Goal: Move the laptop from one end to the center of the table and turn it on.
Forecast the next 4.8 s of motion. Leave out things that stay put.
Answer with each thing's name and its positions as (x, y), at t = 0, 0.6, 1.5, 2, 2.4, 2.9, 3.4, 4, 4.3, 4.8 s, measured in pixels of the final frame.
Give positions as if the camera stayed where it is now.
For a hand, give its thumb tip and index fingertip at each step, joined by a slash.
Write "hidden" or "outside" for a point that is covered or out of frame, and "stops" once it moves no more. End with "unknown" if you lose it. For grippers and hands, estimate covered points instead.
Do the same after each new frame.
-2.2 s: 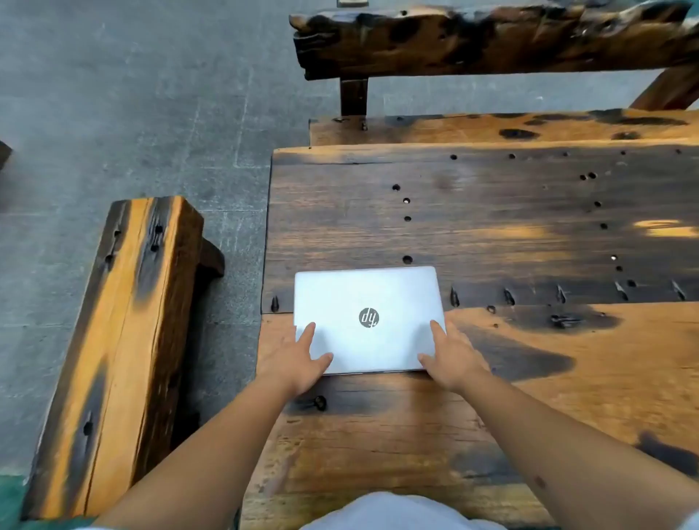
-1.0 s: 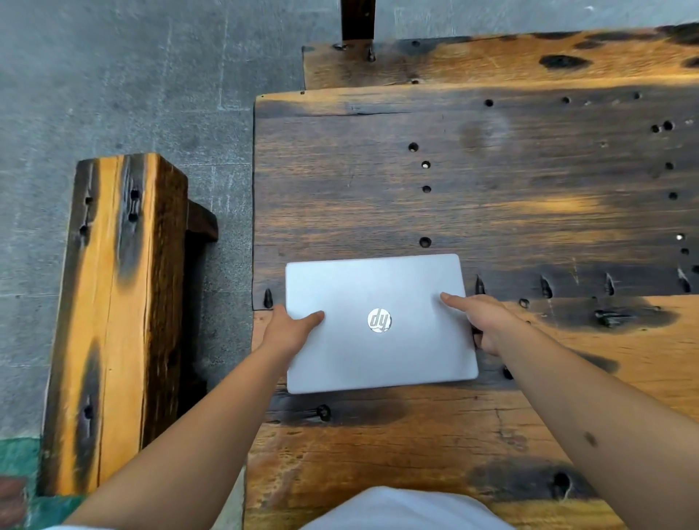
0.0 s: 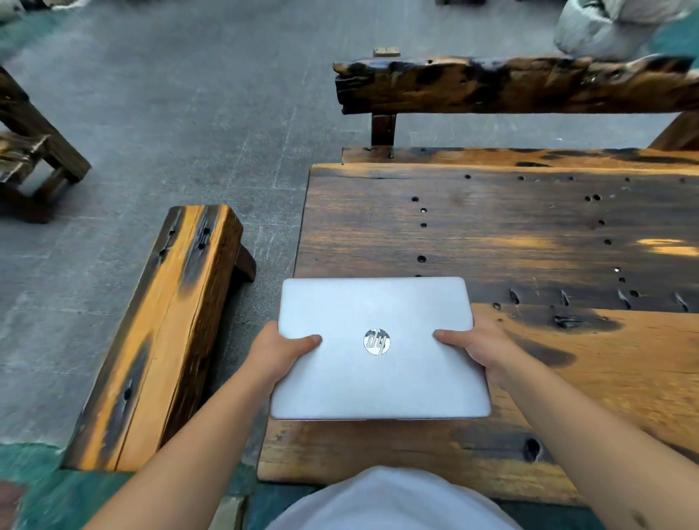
silver HP laptop: (378, 345) (388, 411) (469, 521) outside outside outside outside outside outside outside
left hand: (322, 340)/(309, 335) (327, 402)/(303, 393) (432, 444)/(412, 407) outside outside outside outside outside outside outside
right hand: (432, 333)/(435, 319) (444, 397)/(448, 380) outside outside outside outside outside outside outside outside

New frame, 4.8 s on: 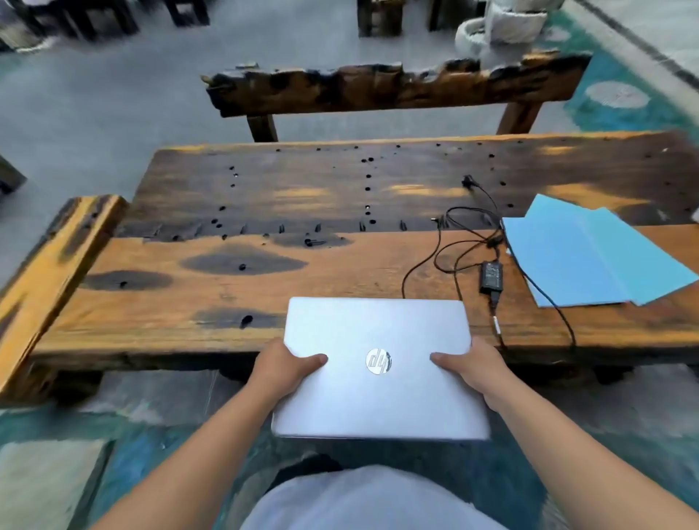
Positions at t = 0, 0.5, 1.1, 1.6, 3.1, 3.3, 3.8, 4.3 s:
silver HP laptop: (379, 365) (378, 341) (356, 277) (364, 247) (359, 234) stops
left hand: (326, 353)/(309, 348) (328, 330)/(312, 328) (317, 262)/(304, 262) (329, 239)/(312, 245) (330, 228)/(309, 232) (331, 229)/(310, 233) stops
right hand: (428, 356)/(438, 343) (423, 331)/(433, 319) (396, 274)/(403, 267) (398, 241)/(404, 239) (388, 228)/(409, 227) (389, 228)/(409, 228) (390, 229)/(410, 228) (390, 236)/(410, 232)

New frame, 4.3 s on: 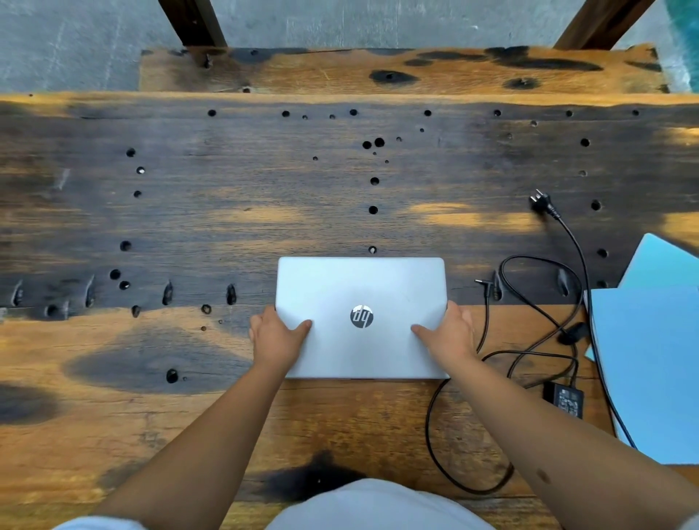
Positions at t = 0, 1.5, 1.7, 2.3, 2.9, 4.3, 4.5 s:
silver HP laptop: (362, 317) (365, 327) (365, 328) (366, 328) (366, 327) (364, 276) (364, 276)
left hand: (310, 319)/(277, 311) (272, 356)/(276, 359) (272, 354)/(277, 358) (279, 408)/(294, 407) (322, 396)/(329, 399) (323, 389)/(326, 402) (323, 389)/(327, 404)
right hand: (411, 325)/(442, 306) (426, 375)/(444, 369) (381, 404)/(393, 354) (373, 392)/(368, 382) (378, 391)/(366, 382) (375, 174)/(374, 162) (377, 172)/(375, 162)

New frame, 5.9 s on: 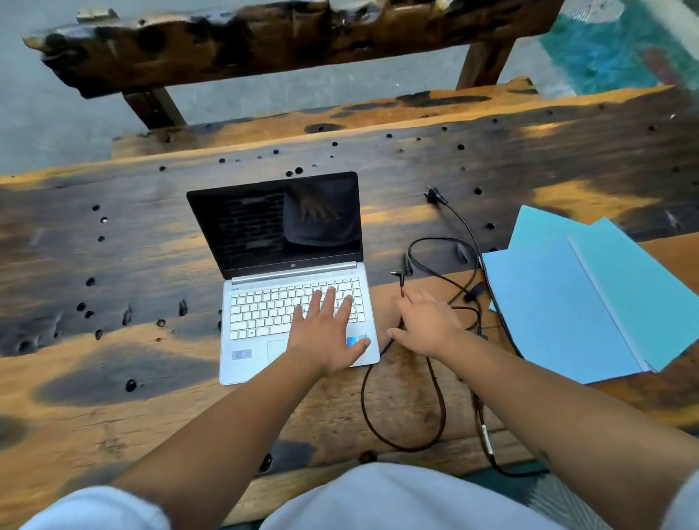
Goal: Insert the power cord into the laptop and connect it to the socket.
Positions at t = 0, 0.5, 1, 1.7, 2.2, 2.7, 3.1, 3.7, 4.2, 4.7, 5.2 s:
black power cord with adapter: (473, 322) (464, 358) (436, 360) (435, 364) (443, 362) (467, 366) (467, 366) (467, 366) (466, 358) (469, 350) (486, 350)
left hand: (367, 336)/(348, 292) (369, 297)/(357, 272) (364, 289)/(355, 268) (363, 290)/(355, 268) (369, 291)/(357, 270) (393, 305)/(374, 268) (420, 328)/(397, 279) (480, 275)/(459, 238) (459, 217)/(447, 217) (461, 209)/(464, 213) (516, 260)/(519, 269)
right hand: (389, 329)/(394, 300) (401, 275)/(405, 274) (373, 268)/(374, 272) (370, 268)/(368, 272) (374, 272)/(370, 273) (407, 318)/(432, 270) (441, 341)/(468, 293) (478, 282)/(495, 257) (462, 226)/(467, 232) (478, 224)/(468, 229) (532, 299)/(523, 311)

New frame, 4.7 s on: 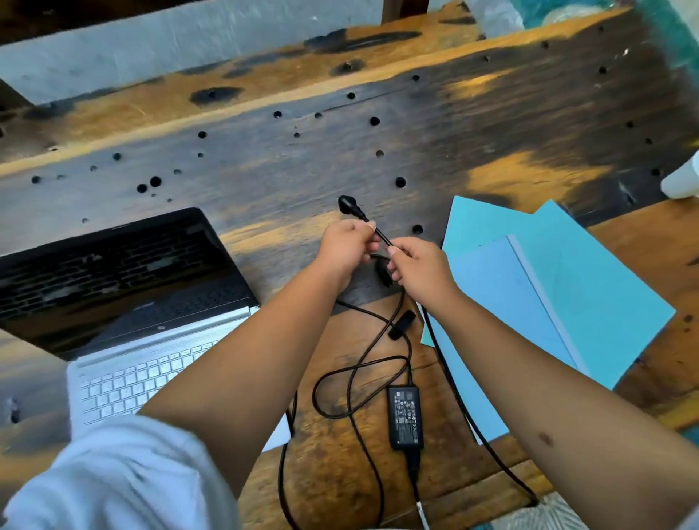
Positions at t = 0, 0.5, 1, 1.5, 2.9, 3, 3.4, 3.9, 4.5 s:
black power cord with adapter: (402, 393) (416, 462) outside outside (377, 525) (376, 508) (418, 526) (431, 529) (442, 525)
white power strip: hidden hidden outside outside outside outside outside (437, 529) outside
left hand: (371, 226)/(374, 234) (422, 366)/(424, 392) outside outside outside outside (415, 522)/(414, 527) (424, 522)/(425, 527) (436, 514)/(435, 516)
right hand: (393, 247)/(381, 255) (449, 423)/(435, 455) outside outside outside outside outside/(434, 523) outside/(441, 524) (441, 527)/(448, 516)

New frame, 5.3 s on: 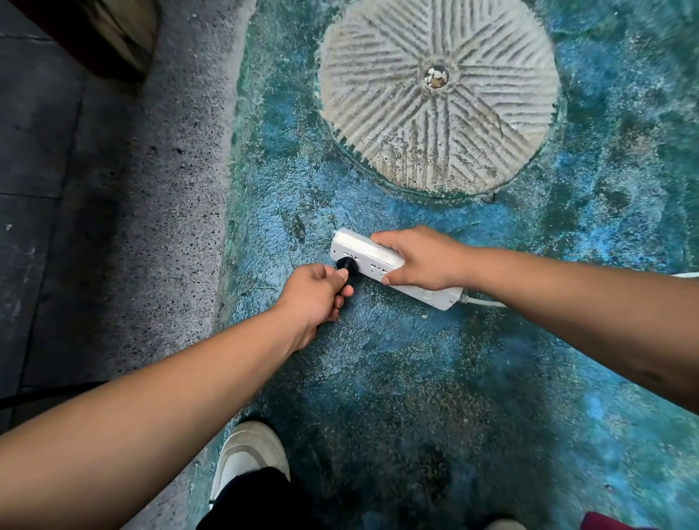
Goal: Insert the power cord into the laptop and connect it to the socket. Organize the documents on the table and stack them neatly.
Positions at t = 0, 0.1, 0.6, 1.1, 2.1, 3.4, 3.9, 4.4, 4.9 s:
black power cord with adapter: (345, 268) (346, 266) (311, 319) (311, 368) hidden hidden hidden hidden hidden
white power strip: (396, 270) (398, 271) (399, 266) (383, 292) (415, 309) (415, 309) hidden hidden hidden
left hand: (342, 273)/(345, 279) (344, 270)/(344, 277) (354, 251)/(350, 261) (343, 293)/(350, 302) (421, 298)/(403, 226) unknown
right hand: (380, 283)/(372, 260) (382, 282)/(373, 262) (388, 275)/(368, 254) (373, 303)/(359, 272) (408, 300)/(437, 246) unknown

